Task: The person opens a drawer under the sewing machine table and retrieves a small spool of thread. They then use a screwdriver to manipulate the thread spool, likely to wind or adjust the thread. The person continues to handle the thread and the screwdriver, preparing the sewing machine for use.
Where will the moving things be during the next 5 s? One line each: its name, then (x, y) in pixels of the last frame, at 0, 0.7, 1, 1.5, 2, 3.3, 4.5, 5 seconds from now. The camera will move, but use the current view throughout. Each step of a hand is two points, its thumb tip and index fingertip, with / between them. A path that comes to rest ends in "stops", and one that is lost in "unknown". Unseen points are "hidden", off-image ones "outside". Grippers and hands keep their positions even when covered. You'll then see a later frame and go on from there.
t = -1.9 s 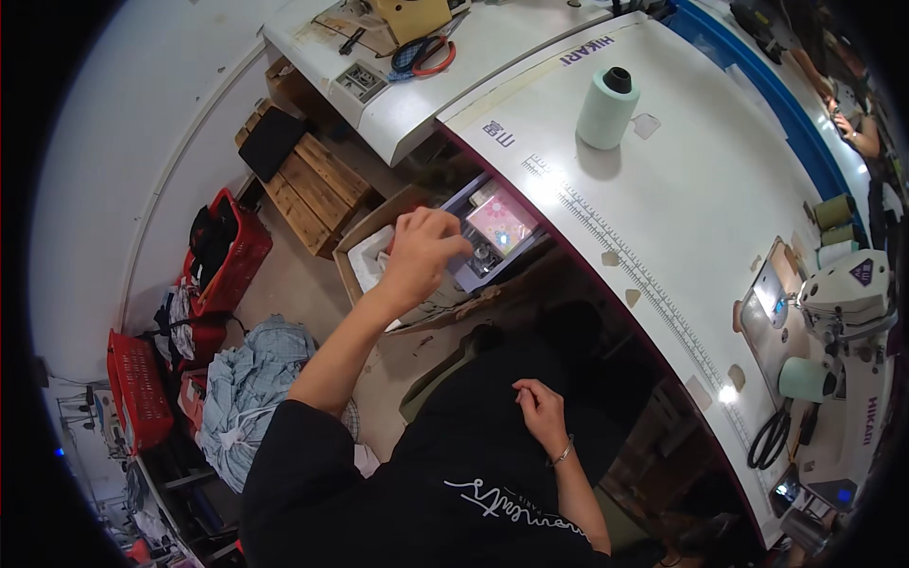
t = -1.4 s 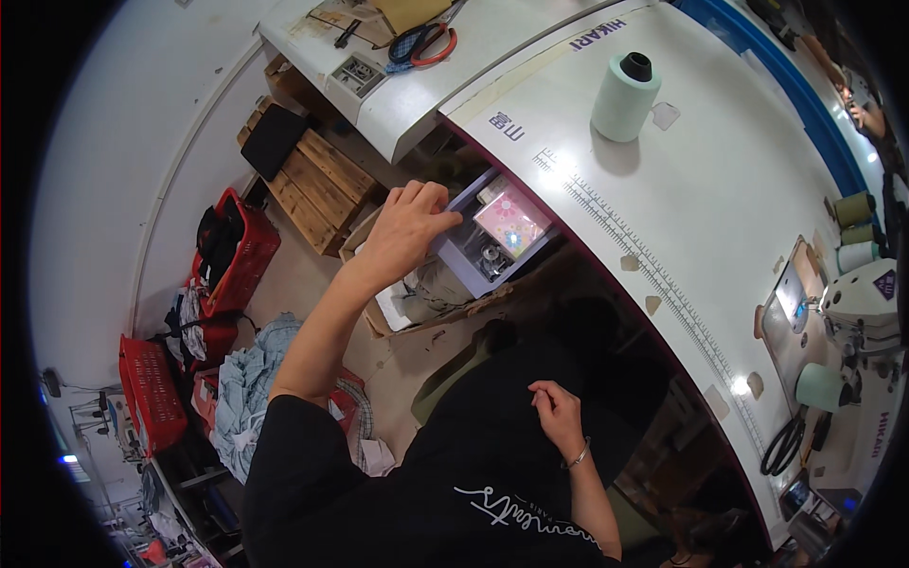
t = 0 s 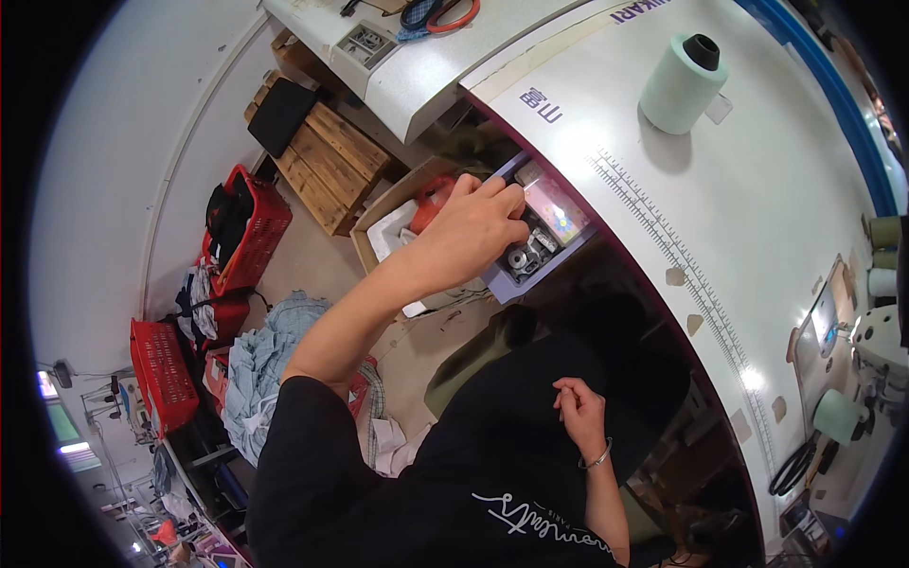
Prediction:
left hand: (499, 242)/(515, 242) (503, 259)/(522, 264) (507, 273)/(519, 273) (496, 256)/(516, 226) (496, 260)/(515, 214) (498, 251)/(528, 243) (520, 221)/(537, 210) (506, 232)/(517, 208)

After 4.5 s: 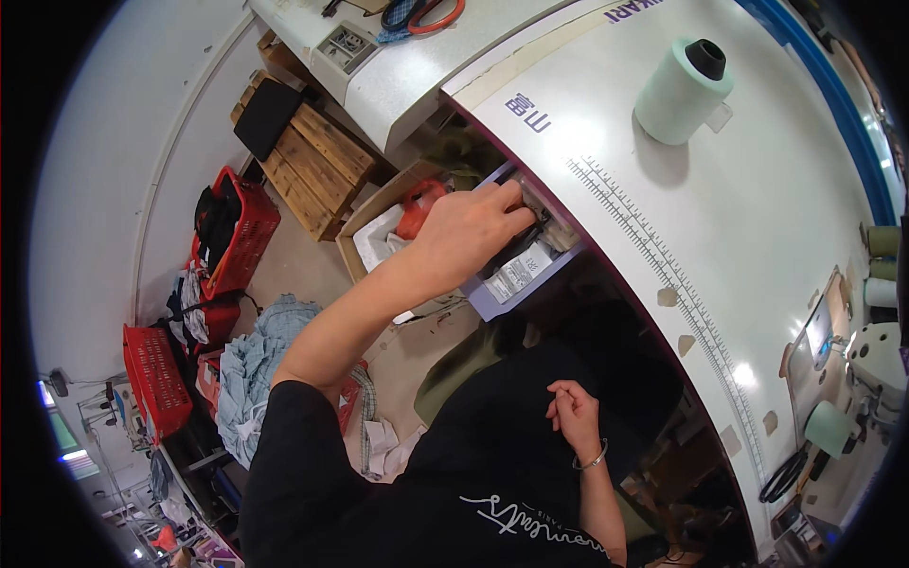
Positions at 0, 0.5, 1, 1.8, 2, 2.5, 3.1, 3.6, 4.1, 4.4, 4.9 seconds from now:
small bobbin of green thread: hidden (502, 232) (502, 237) (482, 224) (474, 210) (489, 215) (505, 254) (536, 281) (555, 332) (564, 356) (574, 389)
left hand: (506, 233)/(524, 221) (491, 247)/(502, 221) (496, 255)/(501, 227) (471, 237)/(481, 211) (469, 224)/(479, 200) (484, 227)/(491, 205) (500, 271)/(512, 244) (525, 298)/(537, 265) (544, 394)/(563, 385) (539, 399)/(562, 389) (521, 373)/(523, 365)

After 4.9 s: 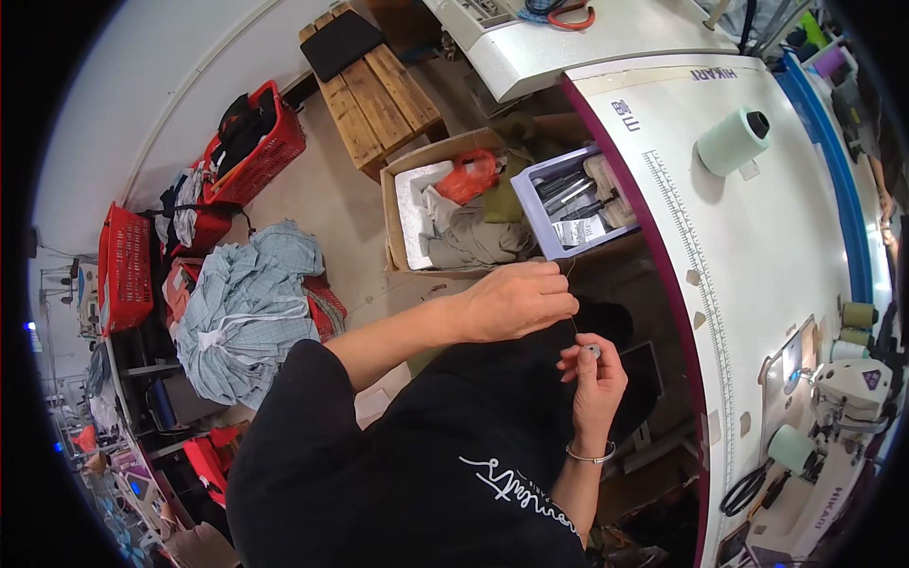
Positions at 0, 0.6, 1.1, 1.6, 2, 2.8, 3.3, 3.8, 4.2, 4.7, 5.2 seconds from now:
lavender plastic drawer: (574, 203) (574, 203) (574, 203) (574, 203) (574, 203) (597, 196) (604, 190) stops
small bobbin of green thread: (592, 351) (606, 337) (590, 344) (638, 384) (632, 388) (623, 390) (643, 398) (637, 406) (657, 429) (717, 500) (724, 497)
left hand: (558, 319)/(565, 310) (520, 279)/(524, 267) (512, 349)/(518, 341) (519, 295)/(531, 278) (518, 242)/(518, 234) (561, 213)/(556, 213) (566, 222)/(569, 216) (600, 405)/(620, 394) (583, 399)/(582, 405) (681, 464)/(690, 471) (758, 494)/(762, 501)
right hand: (583, 346)/(580, 335) (595, 334)/(600, 317) (570, 345)/(584, 322) (616, 380)/(636, 360) (614, 387)/(630, 364) (613, 393)/(621, 371) (633, 404)/(649, 385) (628, 413)/(649, 394) (657, 434)/(657, 411) (715, 496)/(725, 496) (722, 493)/(729, 498)

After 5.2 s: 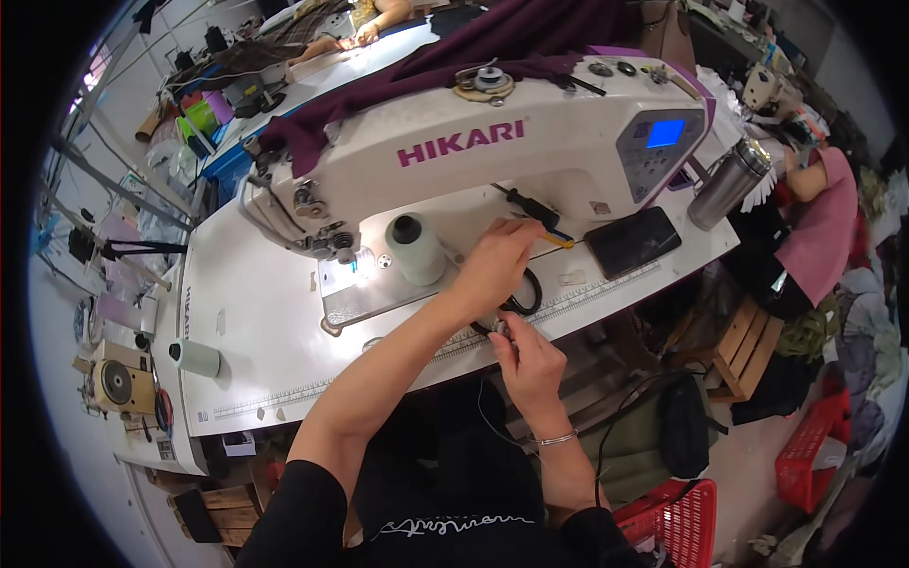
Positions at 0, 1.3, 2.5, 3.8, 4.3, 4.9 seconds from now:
lavender plastic drawer: (239, 444) (239, 444) (239, 444) (251, 463) stops
small bobbin of green thread: (501, 327) (513, 326) (459, 395) hidden hidden hidden
left hand: (527, 247)/(542, 231) (516, 293)/(538, 261) (450, 368)/(455, 342) (260, 493)/(258, 484) (257, 485)/(258, 469) (243, 479)/(241, 469)
right hand: (492, 334)/(505, 316) (508, 333)/(516, 314) (459, 402)/(454, 387) (441, 440)/(444, 435) (443, 439)/(447, 435) (432, 443)/(431, 437)

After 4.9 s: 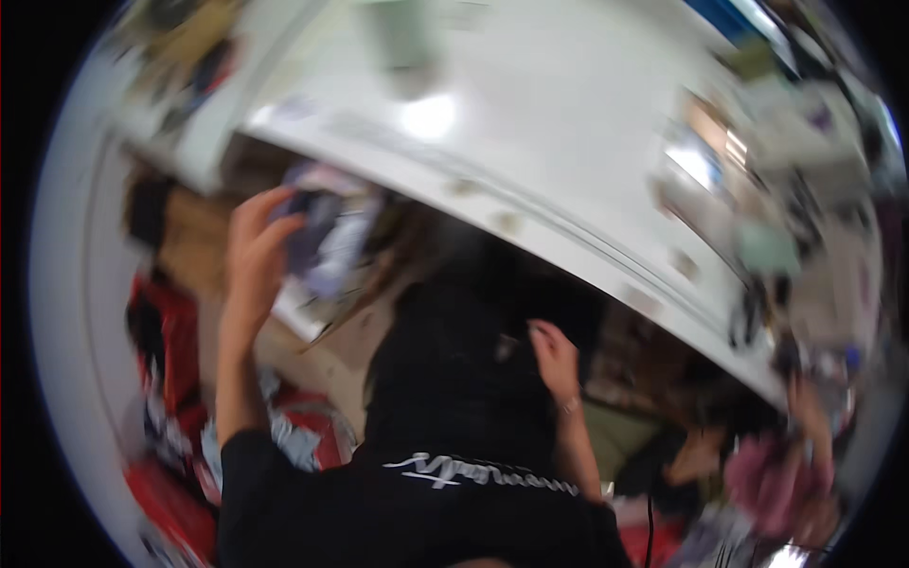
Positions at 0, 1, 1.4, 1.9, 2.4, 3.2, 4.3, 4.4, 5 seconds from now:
small bobbin of green thread: hidden (702, 399) (633, 390) (669, 366) (661, 353) hidden (466, 325) (495, 323) (523, 323)
wooden-handled screwdriver: hidden (802, 357) (787, 369) (751, 382) (585, 360) (449, 332) (414, 310) (395, 302) (436, 369)
left hand: (286, 236)/(300, 221) (773, 363)/(788, 364) (776, 356)/(788, 351) (738, 381)/(759, 378) (602, 372)/(616, 366) (472, 346)/(479, 317) (441, 322)/(443, 297) (426, 313)/(433, 293) (468, 387)/(462, 353)
right hand: (538, 334)/(536, 325) (701, 401)/(708, 387) (629, 393)/(640, 376) (660, 371)/(676, 355) (645, 361)/(668, 336) (477, 345)/(475, 323) (458, 335)/(458, 305) (478, 339)/(481, 306) (524, 334)/(511, 301)

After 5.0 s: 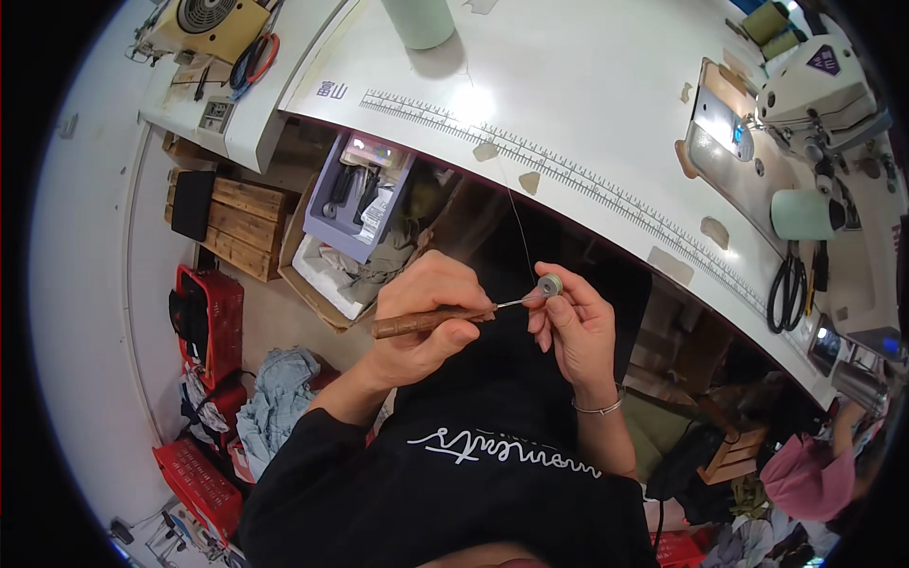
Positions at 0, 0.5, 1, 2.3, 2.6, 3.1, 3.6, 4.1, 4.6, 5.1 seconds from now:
small bobbin of green thread: (548, 285) (552, 287) (478, 344) (518, 274) (531, 273) (511, 289) (495, 272) (532, 293) (497, 274) (497, 274)
wooden-handled screwdriver: (452, 317) (456, 329) (454, 319) (453, 348) (503, 313) (493, 307) (487, 279) (523, 299) (490, 283) (490, 283)
left hand: (481, 334)/(480, 305) (493, 356)/(490, 317) (457, 321)/(488, 302) (472, 372)/(472, 338) (492, 379)/(504, 323) (495, 324)/(503, 279) (495, 288)/(505, 258) (526, 306)/(537, 271) (496, 290)/(504, 259) (494, 290)/(504, 255)
right hand: (548, 296)/(537, 264) (544, 298)/(539, 268) (478, 355)/(463, 325) (517, 285)/(512, 272) (530, 283)/(530, 269) (514, 297)/(519, 283) (651, 328)/(646, 324) (571, 304)/(565, 289) (715, 360)/(715, 350) (697, 345)/(700, 335)

